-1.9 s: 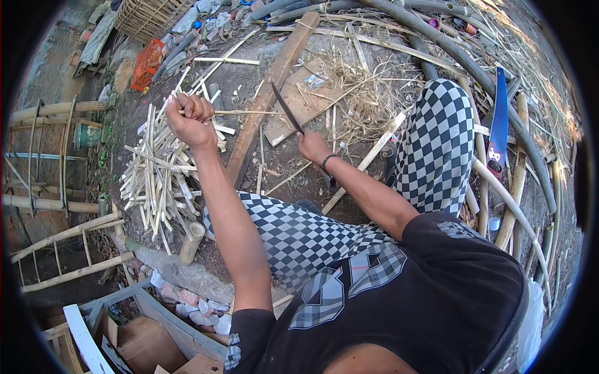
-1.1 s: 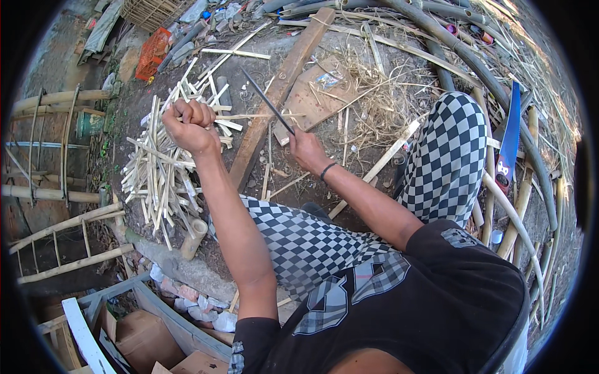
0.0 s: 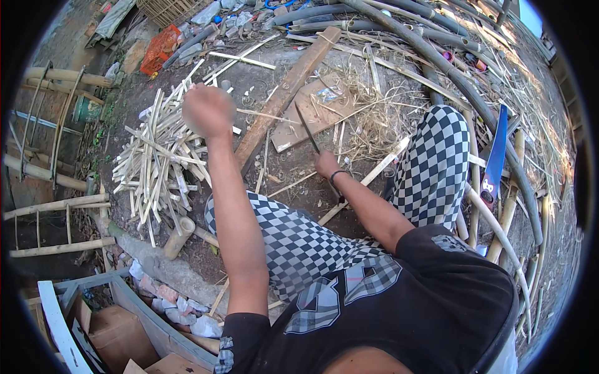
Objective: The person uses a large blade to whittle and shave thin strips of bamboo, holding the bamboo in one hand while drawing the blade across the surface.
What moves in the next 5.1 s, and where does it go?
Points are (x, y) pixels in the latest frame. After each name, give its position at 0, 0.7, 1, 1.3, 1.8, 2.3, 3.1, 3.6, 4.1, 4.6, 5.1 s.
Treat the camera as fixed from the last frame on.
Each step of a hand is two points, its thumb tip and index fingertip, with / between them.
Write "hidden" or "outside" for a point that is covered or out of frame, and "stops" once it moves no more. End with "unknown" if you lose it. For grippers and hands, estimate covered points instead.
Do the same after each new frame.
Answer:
large steel knife: (312, 139) (309, 162) (309, 162) (309, 162) (309, 162) (309, 162) (309, 162) (309, 162) (308, 158) (310, 153) (281, 123)
thin bamboo strip: (245, 111) (232, 86) (249, 52) (265, 57) (287, 55) (276, 51) (252, 52) (202, 102) (209, 121) (203, 117) (218, 117)
left hand: (192, 82)/(203, 101) (131, 138)/(146, 145) (136, 128)/(145, 129) (148, 110)/(130, 131) (248, 93)/(239, 89) (231, 88)/(224, 82) (159, 107)/(166, 103) (133, 128)/(135, 129) (172, 104)/(175, 107) (158, 105)/(160, 109) (194, 105)/(188, 105)
right hand: (313, 153)/(317, 155) (295, 109)/(305, 101) outside/(353, 1) (388, 7)/(366, 4) (349, 6)/(332, 9) (347, 5)/(331, 13) (356, 11)/(348, 16) (299, 81)/(302, 92) (328, 178)/(328, 164) (307, 155)/(313, 164) (284, 135)/(288, 147)

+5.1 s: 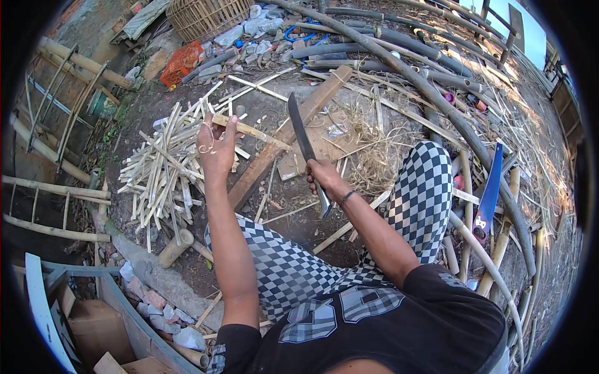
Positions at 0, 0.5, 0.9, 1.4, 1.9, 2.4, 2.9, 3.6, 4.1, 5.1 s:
large steel knife: (306, 148) (248, 140) (254, 145) (245, 144) (268, 143) (319, 175) (265, 141) (240, 148) (278, 147) (289, 169)
thin bamboo strip: (251, 131) (265, 151) (261, 157) (257, 158) (264, 155) (264, 143) (257, 144) (254, 150) stops
left hand: (232, 115)/(226, 114) (239, 147)/(234, 149) (231, 151)/(227, 156) (229, 154)/(224, 155) (231, 146)/(226, 151) (241, 130)/(236, 124) (239, 130)/(237, 133) (227, 137)/(221, 143) (225, 136)/(222, 140) (212, 136)/(208, 140)
right hand: (306, 159)/(308, 171) (274, 173)/(276, 177) (274, 175)/(277, 177) (275, 176)/(278, 178) (285, 171)/(287, 172) (316, 183)/(316, 197) (280, 164)/(284, 177) (268, 173)/(270, 175) (291, 170)/(293, 174) (294, 182)/(297, 184)

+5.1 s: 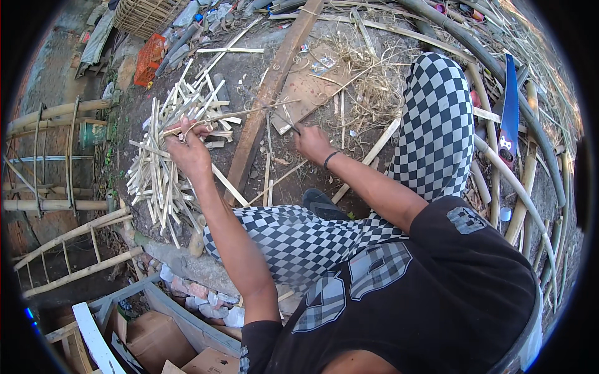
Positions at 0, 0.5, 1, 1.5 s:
large steel knife: (285, 120) (227, 113) (238, 110) (243, 114)
right hand: (295, 132)/(299, 132) (261, 138)/(265, 138) (275, 131)/(278, 133) (279, 132)/(282, 133)

